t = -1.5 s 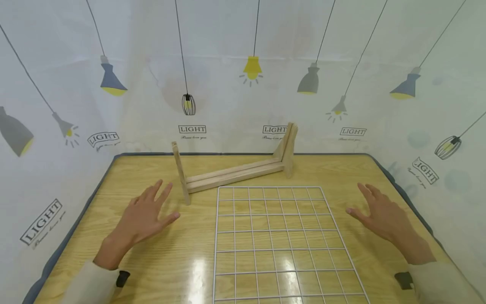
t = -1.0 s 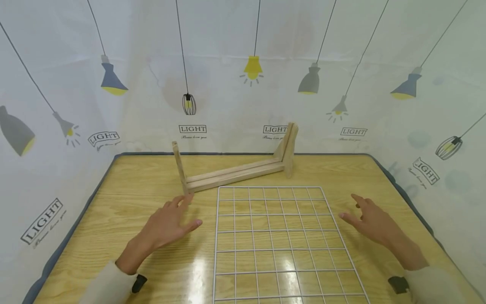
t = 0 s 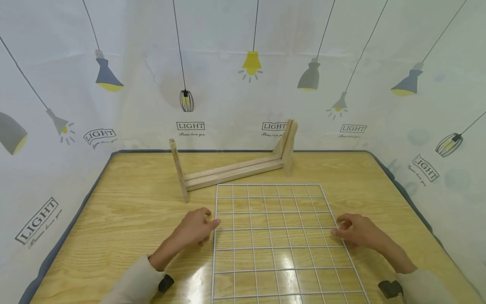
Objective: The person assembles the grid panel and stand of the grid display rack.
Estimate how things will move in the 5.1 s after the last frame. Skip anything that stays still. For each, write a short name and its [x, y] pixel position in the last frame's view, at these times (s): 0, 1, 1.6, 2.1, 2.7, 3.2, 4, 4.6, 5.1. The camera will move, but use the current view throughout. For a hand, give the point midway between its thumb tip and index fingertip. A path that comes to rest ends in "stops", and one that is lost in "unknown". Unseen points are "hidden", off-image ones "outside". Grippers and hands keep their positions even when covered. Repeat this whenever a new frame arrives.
white wire grid panel: [278, 237] [278, 238] [281, 234] [280, 227] [278, 216] [276, 205] [275, 193] [275, 189] [274, 181]
left hand: [219, 214] [219, 221] [219, 217] [220, 212] [219, 198] [217, 187] [213, 172] [211, 170] [208, 167]
right hand: [330, 223] [333, 227] [334, 223] [332, 217] [333, 203] [333, 192] [335, 180] [336, 174] [337, 169]

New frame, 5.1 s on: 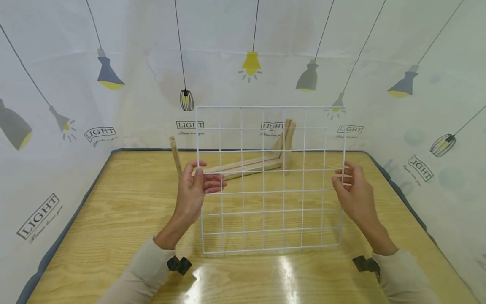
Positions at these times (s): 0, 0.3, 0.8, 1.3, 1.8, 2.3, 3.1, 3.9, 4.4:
white wire grid panel: [273, 180] [273, 177] [277, 175] [279, 174] [280, 173] [282, 174] [285, 170] [288, 166] [291, 163]
left hand: [208, 165] [208, 163] [211, 161] [212, 160] [212, 161] [214, 163] [216, 160] [211, 157] [181, 155]
right hand: [334, 168] [334, 165] [288, 179] [274, 174] [266, 175] [267, 169] [271, 167] [272, 164] [276, 161]

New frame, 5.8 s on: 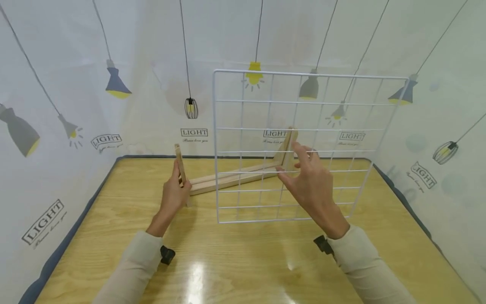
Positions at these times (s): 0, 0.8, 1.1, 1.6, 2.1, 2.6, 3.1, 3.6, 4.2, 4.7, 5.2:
white wire grid panel: [297, 158] [295, 152] [296, 149] [298, 144] [299, 136] [298, 124] [299, 112] [300, 106] [302, 99] [299, 95] [297, 94]
wooden rack stand: [238, 177] [241, 178] [250, 183] [257, 187] [261, 194] [262, 195] [262, 196] [263, 197] stops
left hand: [185, 168] [188, 170] [198, 171] [203, 175] [207, 179] [207, 180] [209, 179] stops
right hand: [283, 155] [279, 150] [282, 146] [283, 142] [284, 135] [282, 123] [283, 113] [283, 108] [284, 101] [280, 96] [278, 96]

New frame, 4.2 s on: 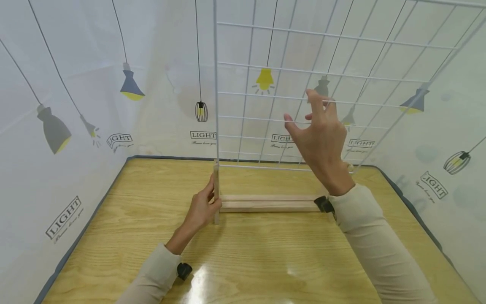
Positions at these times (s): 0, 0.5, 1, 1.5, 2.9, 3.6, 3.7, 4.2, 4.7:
white wire grid panel: [313, 103] [310, 99] [308, 99] [303, 107] [299, 117] [298, 120] [298, 120] [298, 121] [298, 127]
left hand: [219, 184] [219, 183] [219, 183] [218, 183] [227, 115] [226, 118] [226, 118] [228, 119] [229, 123]
right hand: [295, 105] [291, 101] [289, 100] [286, 107] [283, 117] [336, 109] [356, 104] [372, 109] [368, 116]

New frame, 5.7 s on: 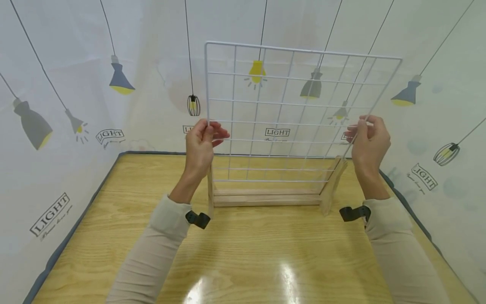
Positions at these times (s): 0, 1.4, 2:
white wire grid panel: [288, 130] [284, 145] [282, 150]
left hand: [220, 127] [218, 142] [219, 147]
right hand: [355, 121] [346, 134] [342, 138]

